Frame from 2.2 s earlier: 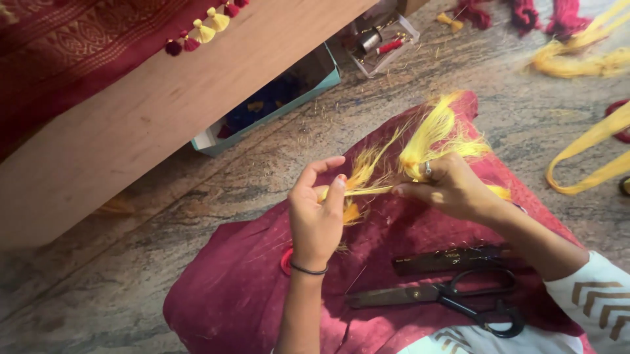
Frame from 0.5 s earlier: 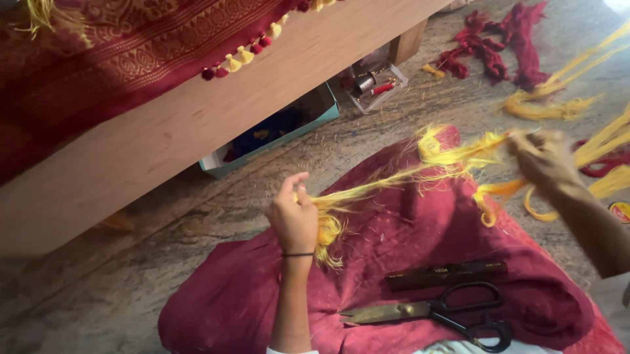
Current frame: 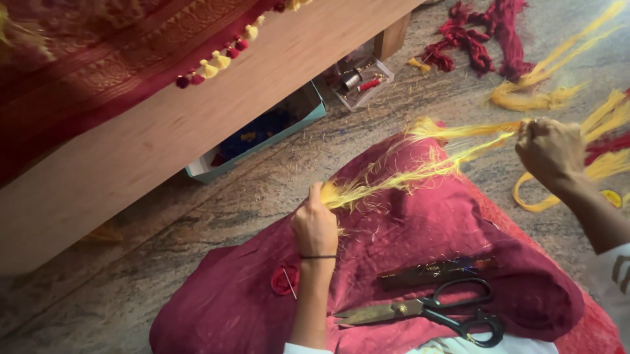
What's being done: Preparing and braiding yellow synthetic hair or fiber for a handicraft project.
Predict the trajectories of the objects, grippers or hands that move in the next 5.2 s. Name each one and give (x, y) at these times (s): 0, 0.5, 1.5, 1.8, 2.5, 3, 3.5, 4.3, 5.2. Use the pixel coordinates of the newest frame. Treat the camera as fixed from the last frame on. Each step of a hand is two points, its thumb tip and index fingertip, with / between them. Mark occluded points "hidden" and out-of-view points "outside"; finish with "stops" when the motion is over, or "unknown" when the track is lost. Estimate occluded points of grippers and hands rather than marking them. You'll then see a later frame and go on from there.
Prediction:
tangled yellow fiber bundle: (413, 174) (409, 177) (397, 185) (400, 179) (399, 174) (412, 174) (420, 170) (406, 171) (398, 177)
left hand: (318, 200)/(318, 182) (399, 182)/(388, 172) (359, 168)/(360, 161) (409, 198)/(409, 187) (355, 160)/(357, 173) (308, 192)/(309, 180) (337, 195)/(338, 179) (393, 176)/(394, 177) (337, 151)/(338, 147)
right hand: (525, 120)/(533, 140) (458, 166)/(459, 173) (422, 206)/(427, 208) (424, 202)/(428, 205) (424, 218)/(425, 222) (542, 142)/(547, 162) (533, 123)/(541, 147) (404, 183)/(402, 185) (430, 210)/(433, 214)

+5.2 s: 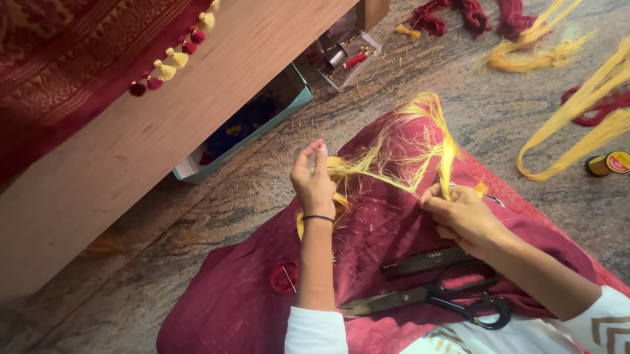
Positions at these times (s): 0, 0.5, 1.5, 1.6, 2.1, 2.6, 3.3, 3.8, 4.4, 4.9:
tangled yellow fiber bundle: (387, 169) (385, 162) (379, 164) (373, 166) (375, 171) (383, 169) (392, 154) (408, 192) (423, 201) (415, 200)
dark brown comb: (432, 260) (432, 260) (432, 260) (432, 260) (432, 260) (432, 260) (432, 260) (432, 260) (456, 243) (463, 239)
left hand: (322, 148)/(323, 143) (287, 187)/(283, 175) (337, 190)/(335, 181) (337, 191)/(335, 183) (314, 190)/(311, 181) (307, 197)/(305, 191) (347, 185)/(348, 181) (449, 217)/(455, 236) (425, 218)/(417, 234) (408, 225)/(407, 233)
right hand: (423, 200)/(426, 205) (506, 116)/(504, 134) (414, 174)/(412, 170) (400, 175)/(395, 167) (413, 165)/(411, 159) (466, 125)/(459, 139) (495, 106)/(485, 140) (464, 142)/(462, 161) (464, 282)/(448, 260) (481, 239)/(465, 229)

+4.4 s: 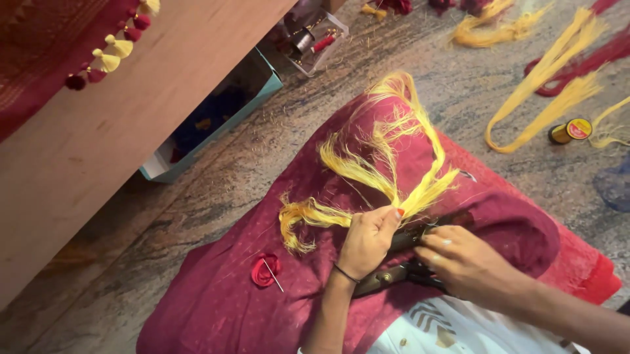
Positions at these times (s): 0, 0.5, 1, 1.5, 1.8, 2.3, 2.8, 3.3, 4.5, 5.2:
tangled yellow fiber bundle: (396, 192) (388, 191) (375, 197) (377, 202) (376, 202) (375, 209) (377, 206) (367, 207) (381, 206) (382, 203)
dark brown comb: (421, 234) (424, 228) (423, 154) (422, 106) (429, 114) (411, 132) (414, 147) (400, 141) (438, 167) (465, 125)
left hand: (398, 208)/(392, 225) (382, 217)/(382, 224) (377, 240)/(373, 254) (376, 248)/(372, 263) (373, 248)/(369, 261) (371, 249)/(368, 259) (363, 246)/(359, 258) (354, 252)/(354, 262) (354, 253)/(353, 264) (354, 247)/(356, 253)
right hand: (439, 268)/(423, 249) (452, 225)/(437, 217) (439, 146)/(426, 142) (448, 132)/(442, 127) (445, 136)/(432, 127) (417, 163)/(398, 145) (419, 141)/(386, 138) (409, 134)/(402, 144) (454, 164)/(416, 156) (461, 132)/(459, 116)

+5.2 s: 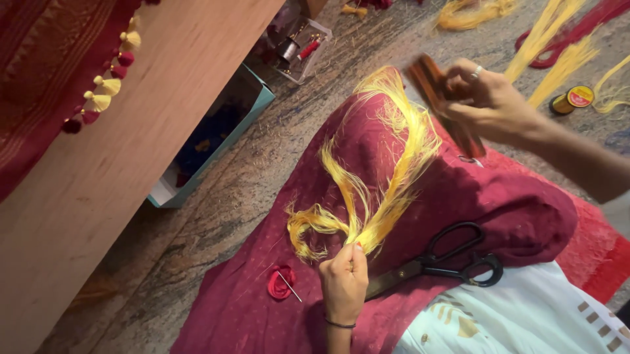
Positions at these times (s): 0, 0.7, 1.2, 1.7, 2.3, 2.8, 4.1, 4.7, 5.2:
tangled yellow fiber bundle: (379, 197) (374, 194) (365, 190) (360, 185) (366, 190) (363, 191) stops
dark brown comb: (445, 106) (465, 249) (465, 249) (465, 249) (446, 264) (409, 109) (400, 87) (404, 120) (414, 98)
left hand: (357, 245)/(361, 250) (341, 243)/(344, 249) (337, 243)/(343, 247) (337, 240)/(343, 244) (335, 240)/(341, 245) (341, 242)/(340, 251) (340, 261)/(340, 274) stops
right hand: (444, 113)/(440, 98) (422, 139)/(420, 136) (377, 107)/(380, 112) (356, 106)/(356, 102) (462, 255)/(441, 245) (412, 120)/(409, 111) (416, 108)/(409, 97) (410, 130)/(394, 114) (420, 111)/(409, 107)

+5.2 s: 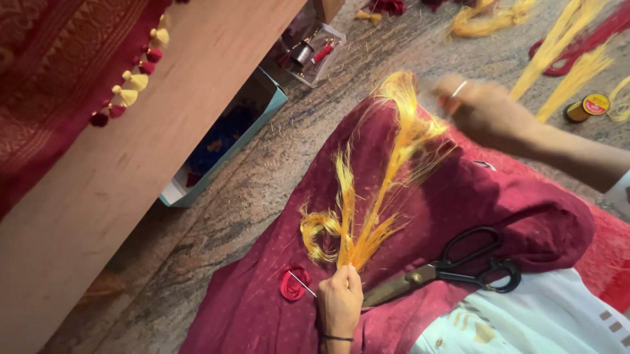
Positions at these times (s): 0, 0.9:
dark brown comb: (438, 103) (426, 161)
right hand: (443, 117)/(432, 113) (465, 153)/(449, 141)

